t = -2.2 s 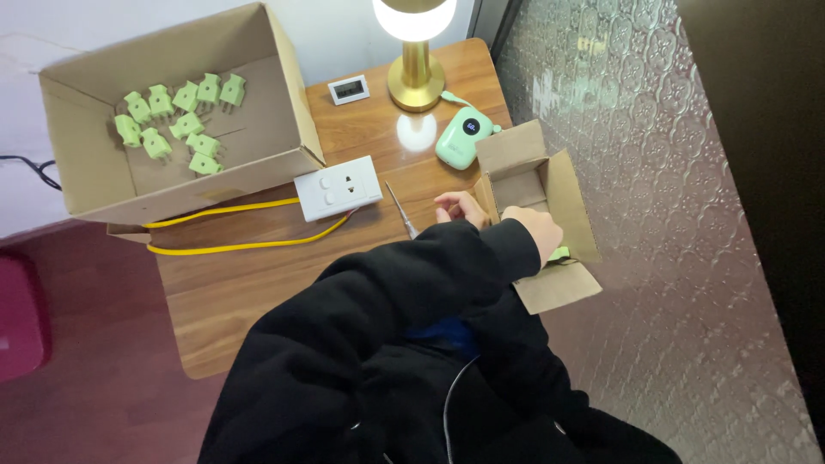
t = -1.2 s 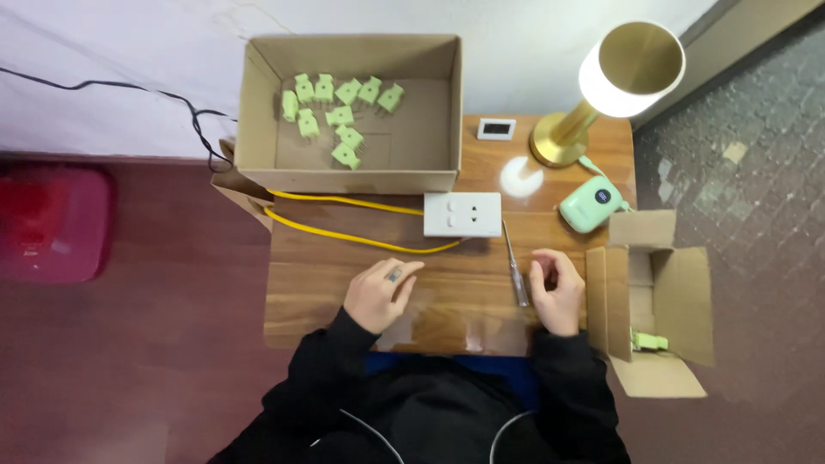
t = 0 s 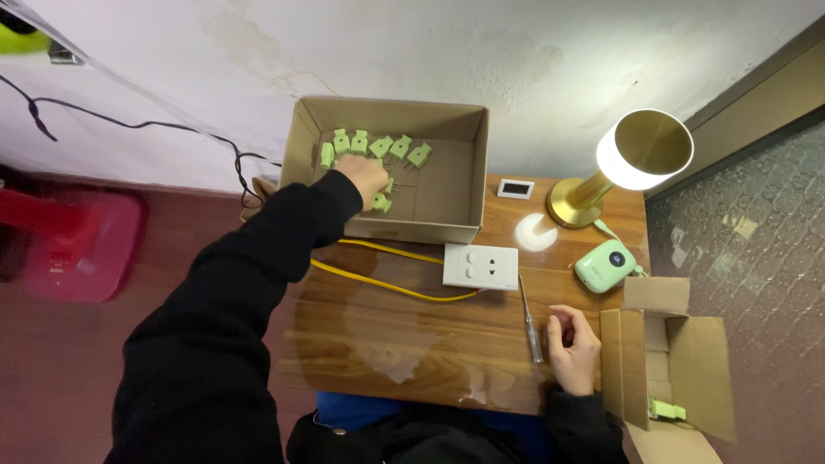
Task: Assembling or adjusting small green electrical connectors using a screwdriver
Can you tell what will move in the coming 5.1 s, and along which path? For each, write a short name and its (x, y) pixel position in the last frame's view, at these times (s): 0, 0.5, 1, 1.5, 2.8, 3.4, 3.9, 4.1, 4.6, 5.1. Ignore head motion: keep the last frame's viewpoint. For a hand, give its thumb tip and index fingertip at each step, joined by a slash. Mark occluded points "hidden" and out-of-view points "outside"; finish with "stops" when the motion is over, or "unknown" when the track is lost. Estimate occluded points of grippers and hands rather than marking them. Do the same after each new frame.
green electrical plug: (382, 202) (459, 303) (476, 344) (472, 338) (463, 349) (464, 344) stops
clear-handled screwdriver: (530, 322) (530, 322) (530, 322) (530, 322) (533, 340) (497, 333) (482, 341) (486, 343) stops
left hand: (368, 193)/(369, 195) (445, 275)/(443, 243) (469, 354)/(464, 327) (456, 343)/(469, 333) (477, 350)/(470, 330) stops
right hand: (554, 319)/(552, 312) (554, 324)/(552, 315) (552, 328)/(550, 320) (556, 323)/(554, 316) (534, 336)/(542, 332) (489, 328)/(500, 324) (483, 334)/(473, 336) (493, 343)/(486, 334) (501, 334)/(485, 321) (497, 335)/(483, 321)

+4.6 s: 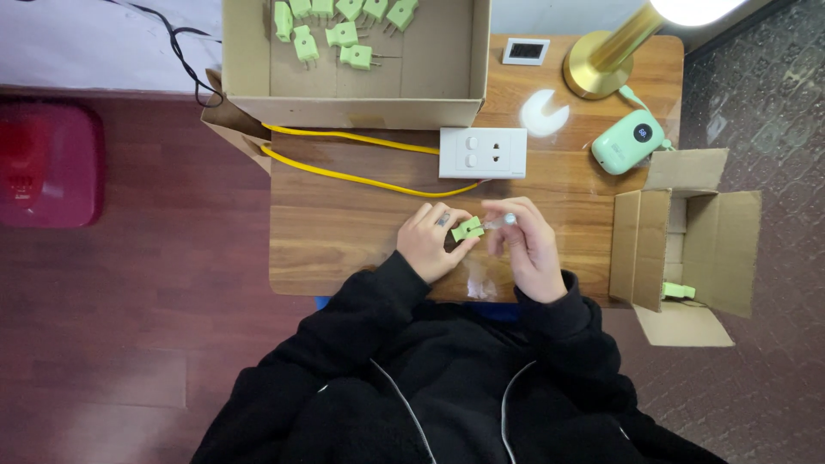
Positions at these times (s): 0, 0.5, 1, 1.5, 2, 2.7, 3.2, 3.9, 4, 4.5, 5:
right hand: (506, 220)/(487, 208) (501, 222)/(484, 208) (493, 227)/(485, 223) (497, 228)/(487, 220) (488, 230)/(489, 222) (494, 229)/(477, 214) (492, 237)/(480, 228) (501, 235)/(478, 233) (510, 232)/(476, 230) (488, 249)/(485, 236) (483, 243)/(491, 224)

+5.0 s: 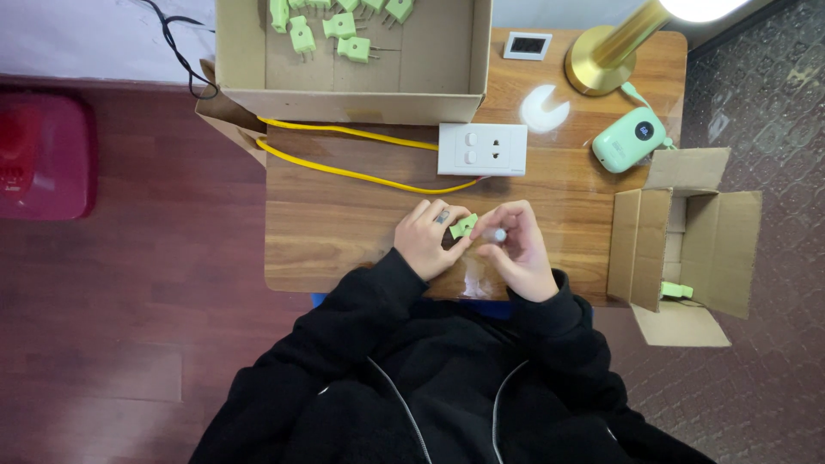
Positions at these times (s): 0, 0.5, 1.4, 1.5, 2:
clear-handled screwdriver: (489, 233) (487, 226) (575, 204) (570, 201) (558, 198)
right hand: (481, 242)/(489, 222) (482, 228)/(479, 212) (580, 216)/(589, 211) (575, 218)/(584, 212) (561, 223)/(567, 209)

